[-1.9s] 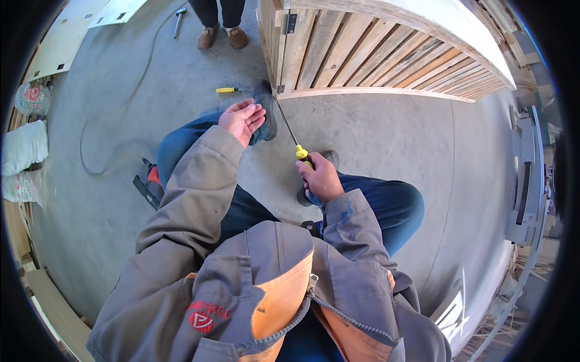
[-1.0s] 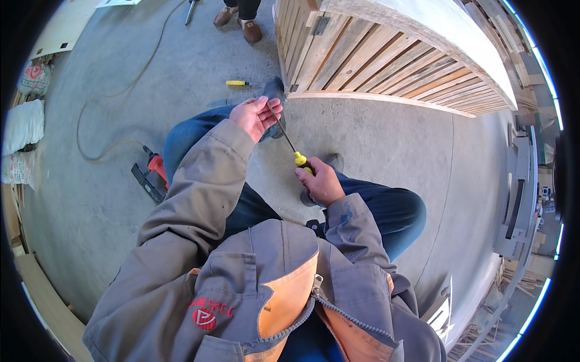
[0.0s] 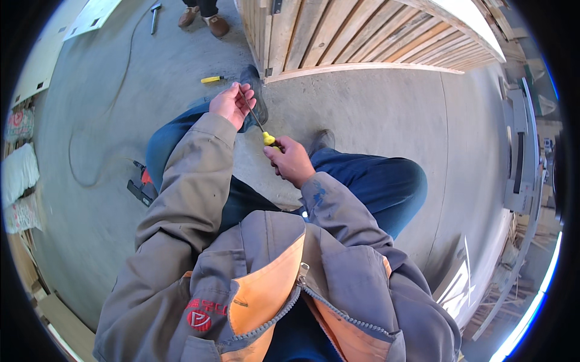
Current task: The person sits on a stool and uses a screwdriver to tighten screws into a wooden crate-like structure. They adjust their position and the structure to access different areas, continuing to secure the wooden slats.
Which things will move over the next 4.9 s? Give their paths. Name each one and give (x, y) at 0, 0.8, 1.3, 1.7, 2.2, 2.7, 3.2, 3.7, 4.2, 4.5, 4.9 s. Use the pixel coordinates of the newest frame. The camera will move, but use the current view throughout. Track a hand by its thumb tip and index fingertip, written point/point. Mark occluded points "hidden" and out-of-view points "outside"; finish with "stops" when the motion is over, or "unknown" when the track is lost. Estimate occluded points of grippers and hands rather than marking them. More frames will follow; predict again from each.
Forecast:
long screwdriver with yellow and black handle: (267, 138) (276, 123) (280, 118) (279, 120) (278, 120) (278, 121) (278, 122) (277, 122) (278, 122) (279, 120) (279, 117)
left hand: (235, 85)/(242, 87) (261, 84)/(264, 85) (268, 81)/(271, 82) stops
right hand: (266, 150)/(269, 149) (279, 136)/(282, 136) (280, 125)/(285, 124) (280, 127)/(283, 126) (278, 128)/(281, 127) (278, 129)/(280, 128) (278, 129)/(280, 129) (278, 128)/(279, 129) (278, 129)/(280, 129) (281, 125)/(282, 126) (285, 119)/(277, 125)

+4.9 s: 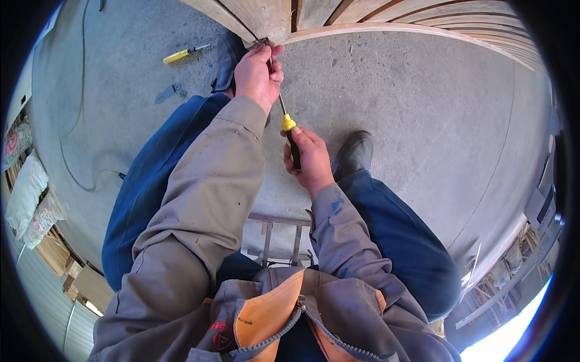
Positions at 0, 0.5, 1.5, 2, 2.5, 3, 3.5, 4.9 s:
left hand: (267, 49)/(272, 47) (266, 50)/(276, 48) (273, 48)/(279, 46) (273, 48)/(278, 49) (275, 46)/(280, 47) (277, 45)/(281, 46) (278, 45)/(280, 48) (277, 57)/(280, 47)
right hand: (296, 129)/(284, 135) (300, 129)/(282, 137) (297, 128)/(280, 129) (289, 137)/(283, 138) (293, 133)/(286, 137) (296, 132)/(284, 136) (286, 137)/(292, 131) (281, 136)/(282, 136)

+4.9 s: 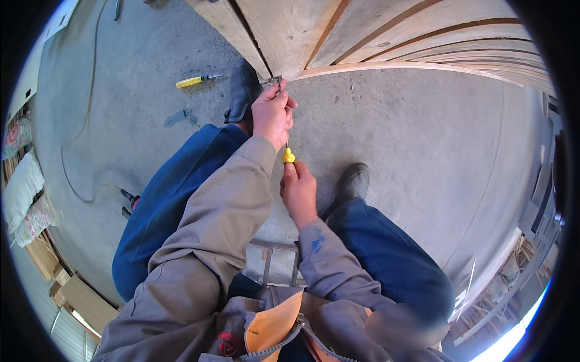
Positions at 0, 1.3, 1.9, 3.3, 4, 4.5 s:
left hand: (286, 93)/(288, 83) (288, 82)/(292, 82) (283, 97)/(290, 98) (286, 95)/(290, 98) (290, 93)/(291, 98) (287, 89)/(289, 94)
right hand: (286, 166)/(285, 166) (296, 161)/(281, 167) (296, 159)/(281, 168) (283, 161)/(289, 164) (297, 153)/(280, 168) (289, 158)/(275, 169)

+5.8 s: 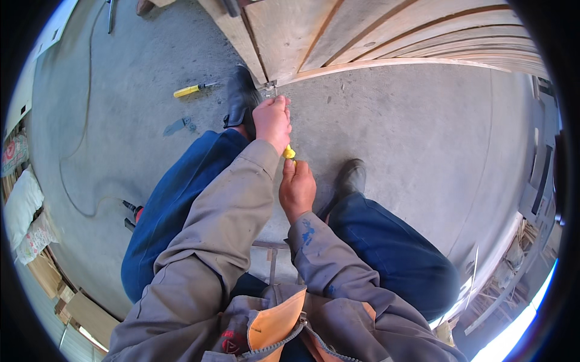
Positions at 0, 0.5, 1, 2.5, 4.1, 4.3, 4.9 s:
right hand: (289, 161)/(293, 169) (295, 159)/(291, 165) (295, 155)/(278, 168) (295, 156)/(280, 167) (294, 156)/(290, 160) (292, 157)/(294, 160) (299, 152)/(285, 163)

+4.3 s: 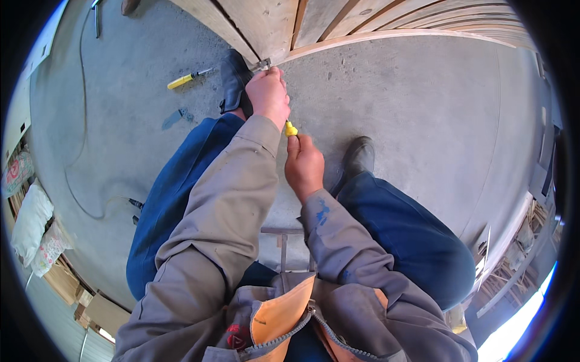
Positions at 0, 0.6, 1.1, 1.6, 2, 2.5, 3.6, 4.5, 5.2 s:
left hand: (275, 66)/(281, 73) (269, 77)/(281, 81) (271, 75)/(279, 83) (273, 74)/(280, 80) (274, 71)/(280, 77) stops
right hand: (292, 138)/(295, 141) (300, 132)/(285, 145) (290, 139)/(290, 145) (291, 139)/(297, 144) (300, 132)/(284, 148) (291, 138)/(298, 139) (293, 138)/(296, 140) (293, 138)/(301, 138) (298, 133)/(294, 145)

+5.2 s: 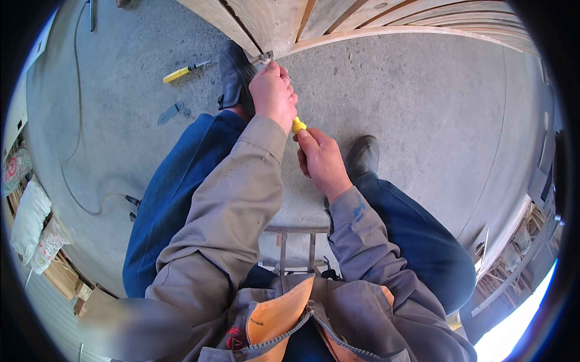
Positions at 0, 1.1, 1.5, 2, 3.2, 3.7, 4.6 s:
long screwdriver with yellow and black handle: (298, 126) (482, 305) (473, 307) (443, 314) (520, 271) (521, 239) (529, 299)
left hand: (274, 63)/(283, 72) (275, 177)/(282, 180) (290, 227)/(293, 217) (276, 276)/(283, 263) unknown
right hand: (302, 133)/(297, 145) (461, 314)/(447, 296) (463, 313)/(457, 301) (431, 319)/(413, 309) (509, 286)/(507, 266) (512, 254)/(507, 237) (513, 307)/(523, 282)

